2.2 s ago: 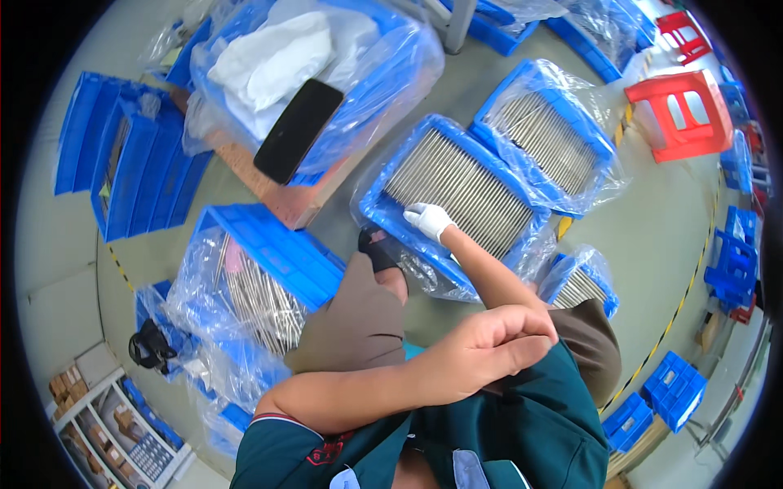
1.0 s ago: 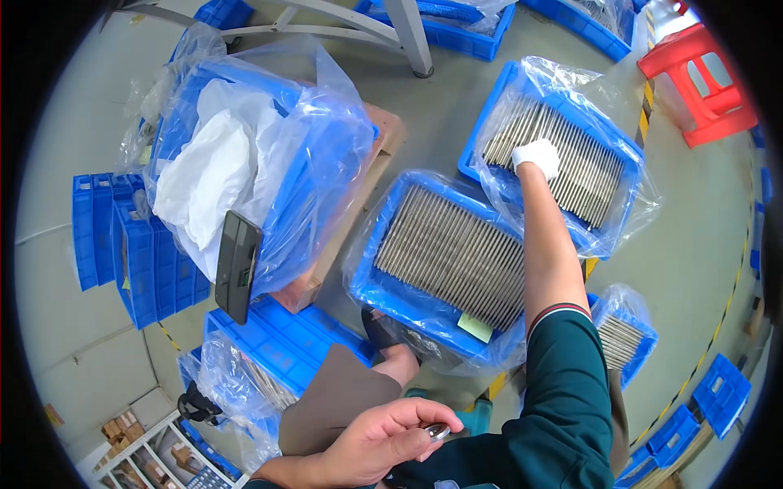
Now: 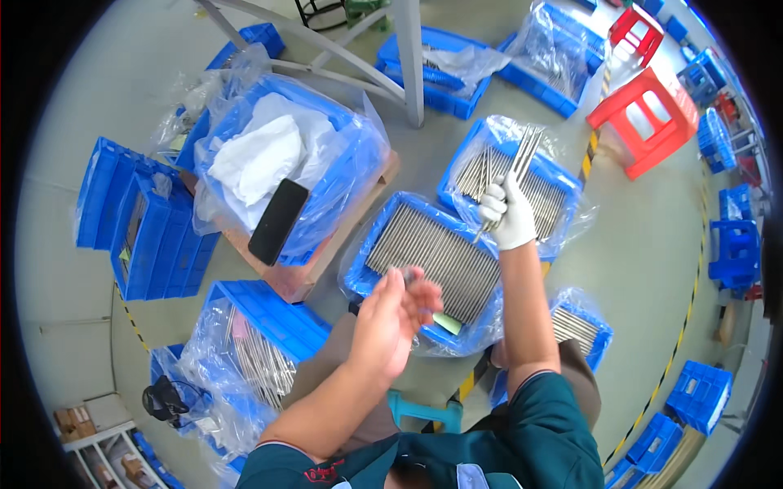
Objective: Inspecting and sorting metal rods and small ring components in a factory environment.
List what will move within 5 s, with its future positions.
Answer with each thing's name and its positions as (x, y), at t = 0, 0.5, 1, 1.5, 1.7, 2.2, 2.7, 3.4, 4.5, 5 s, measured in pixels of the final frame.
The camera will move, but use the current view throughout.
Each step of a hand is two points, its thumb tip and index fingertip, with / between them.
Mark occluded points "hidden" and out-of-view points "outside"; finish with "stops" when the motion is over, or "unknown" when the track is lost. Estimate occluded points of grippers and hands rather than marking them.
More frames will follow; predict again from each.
small metal ring: (418, 289) (405, 270) (381, 260) (391, 262) (398, 268) (419, 286) (445, 303) (383, 276) (378, 279) (385, 274)
bunch of metal rods: (514, 178) (472, 271) (530, 290) (526, 286) (505, 285) (493, 290) (485, 283) (458, 312) (459, 326) (455, 313)
left hand: (391, 271)/(419, 275) (383, 263)/(416, 267) (362, 252)/(391, 256) (369, 254)/(402, 257) (377, 263)/(411, 264) (407, 287)/(429, 279) (436, 307)/(452, 291) (366, 272)/(396, 266) stops
right hand: (513, 173)/(505, 181) (418, 305)/(420, 305) (511, 328)/(511, 328) (520, 326)/(520, 327) (511, 332)/(518, 320) (501, 331)/(509, 322) (492, 325)/(491, 316) (480, 350)/(475, 342) (479, 357)/(475, 356) (478, 341)/(476, 345)

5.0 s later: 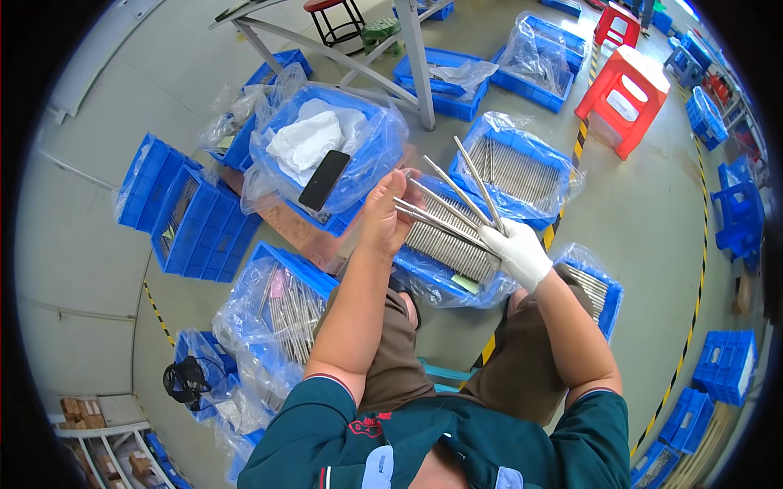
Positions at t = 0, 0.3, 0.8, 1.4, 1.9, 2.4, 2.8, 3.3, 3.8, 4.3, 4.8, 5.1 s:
small metal ring: (407, 176) (439, 197) (383, 165) (414, 182) (440, 202) (402, 174) (416, 186) (444, 206) (395, 170) (463, 204) (487, 219) hidden
bunch of metal rods: (460, 210) (456, 212) (461, 216) (450, 228) (450, 227) (440, 250) (438, 251) (437, 246) (439, 219) (461, 283) (525, 210) (522, 219)
left hand: (394, 172)/(416, 175) (431, 197)/(441, 189) (374, 166)/(394, 166) (407, 183)/(423, 181) (431, 204)/(447, 194) (387, 169)/(413, 170) (406, 182)/(426, 180) (440, 207)/(457, 200) (380, 166)/(407, 164) (455, 193)/(471, 206) (474, 212)/(492, 221) (472, 205)/(476, 228)
right hand: (480, 230)/(481, 241) (478, 228)/(475, 239) (480, 232)/(480, 242) (471, 240)/(476, 255) (473, 235)/(472, 259) (462, 259)/(467, 280) (462, 260)/(467, 279) (463, 256)/(466, 280) (458, 261)/(469, 275) (445, 248)/(445, 268) (529, 186)/(520, 198) (592, 171)/(569, 173)

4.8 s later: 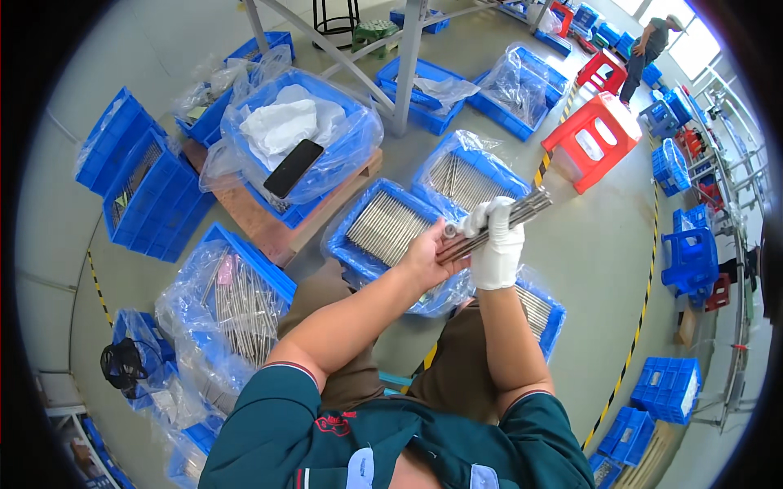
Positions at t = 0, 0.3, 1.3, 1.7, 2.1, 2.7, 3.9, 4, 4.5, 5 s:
small metal ring: (450, 230) hidden hidden (382, 174) (393, 179) (427, 201) (425, 205) (426, 209) (385, 174) hidden
bunch of metal rods: (493, 226) (487, 234) (412, 235) (466, 203) (457, 205) (449, 197) (438, 211) (440, 212) (430, 228) (416, 217)
left hand: (439, 222)/(456, 232) (439, 215)/(439, 237) (369, 152)/(377, 160) (371, 163)/(391, 180) (380, 165)/(404, 175) (420, 199)/(429, 197) (421, 207)/(427, 199) (423, 212)/(427, 204) (380, 173)/(392, 174) (370, 179)/(379, 175)
right hand: (507, 204)/(495, 214) (561, 200)/(541, 198) (421, 262)/(418, 282) (467, 233)/(468, 246) (462, 236)/(459, 237) (455, 225)/(454, 230) (453, 233)/(451, 234) (455, 230)/(454, 228) (444, 244)/(443, 247) (427, 250)/(423, 238)

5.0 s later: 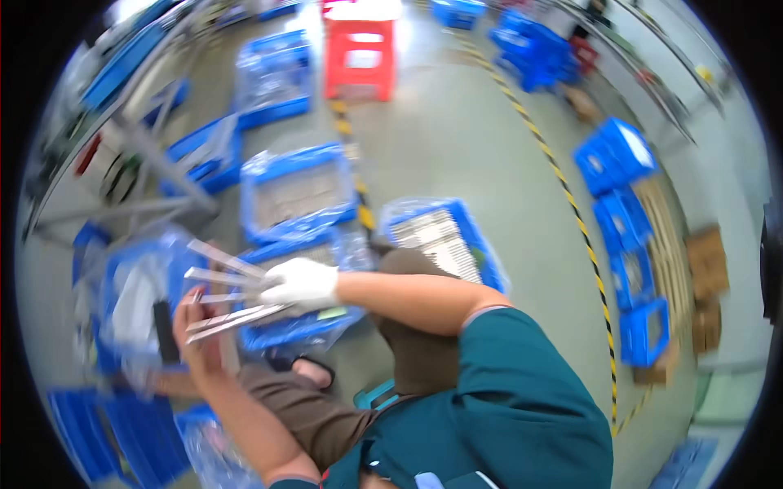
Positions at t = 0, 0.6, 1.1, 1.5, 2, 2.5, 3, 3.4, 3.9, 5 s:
bunch of metal rods: (242, 293) (248, 281) (254, 284) (252, 306) (257, 295) (257, 297) (270, 285) (268, 271) (272, 270) (325, 285)
left hand: (194, 300)/(200, 286) (221, 287)/(227, 274) (193, 289)/(205, 276) (180, 285)/(199, 276) (195, 286)/(209, 270) (198, 285)/(210, 272) (191, 276)/(206, 266) (240, 268)/(250, 255) (159, 291)/(169, 284) (358, 266)/(373, 278)
right hand: (272, 308)/(265, 299) (267, 287)/(275, 286) (272, 291)/(280, 297) (273, 314)/(284, 317) (284, 306)/(289, 308) (276, 296)/(289, 304) (296, 294)/(309, 297) (285, 283)/(310, 285) (298, 268)/(300, 291) (321, 290)/(330, 301)

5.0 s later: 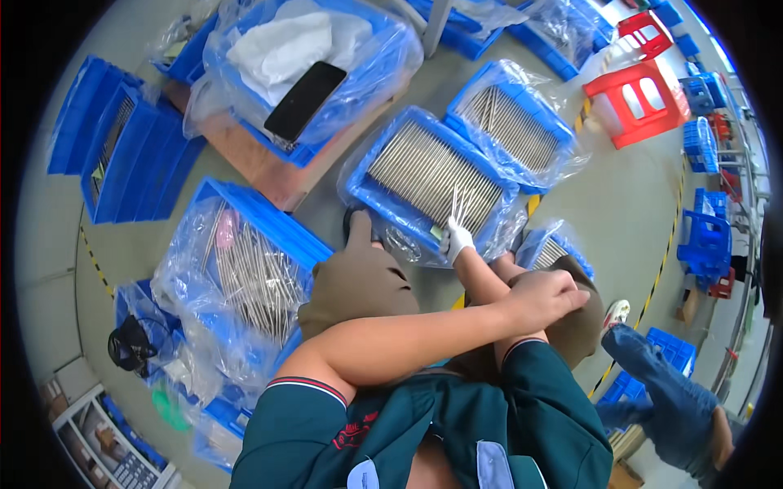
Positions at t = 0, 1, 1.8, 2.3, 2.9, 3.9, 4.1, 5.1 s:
small metal ring: hidden hidden hidden hidden (542, 239) (493, 174) (491, 173) (487, 168)
bunch of metal rods: (459, 215) (445, 197) (455, 197) hidden hidden hidden hidden hidden
left hand: (585, 291)/(569, 301) (559, 258)/(550, 268) (556, 254)/(552, 260) (546, 249)/(546, 260) (540, 231)/(543, 248) (489, 161)/(495, 184) (487, 157)/(492, 183) (484, 152)/(488, 180)
right hand: (451, 214)/(448, 230) (440, 199)/(446, 203) (453, 185)/(457, 185) (438, 181)/(437, 182) (395, 215)/(394, 215) (469, 106)/(483, 109) (477, 107)/(486, 110) (497, 123)/(498, 127)

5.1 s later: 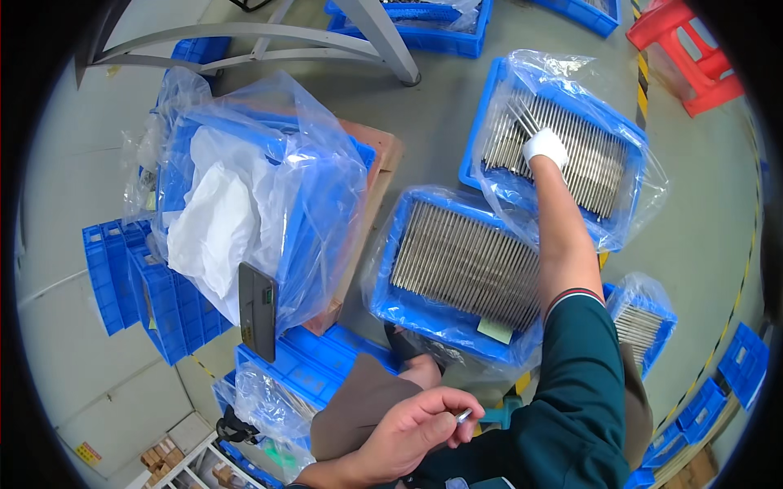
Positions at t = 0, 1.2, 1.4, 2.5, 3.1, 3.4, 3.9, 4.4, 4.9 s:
small metal ring: (464, 416) (478, 452) (478, 454) (386, 466) (388, 483) (425, 479) (405, 480) (385, 481) outside
bunch of metal rods: (531, 130) (545, 144) (553, 148) outside (545, 456) (547, 456) (542, 452) (517, 472) (506, 480)
left hand: (449, 416)/(476, 408) (462, 456)/(485, 443) (462, 460)/(488, 445) (354, 472)/(411, 458) outside/(409, 472) outside/(445, 467) (413, 482)/(435, 456) outside/(400, 464) outside/(479, 481)
right hand: (537, 140)/(540, 142) (539, 147)/(535, 149) (544, 154)/(545, 154) outside (539, 469)/(551, 457) (536, 474)/(553, 451) (531, 473)/(546, 444) (518, 488)/(521, 467) outside/(512, 473)

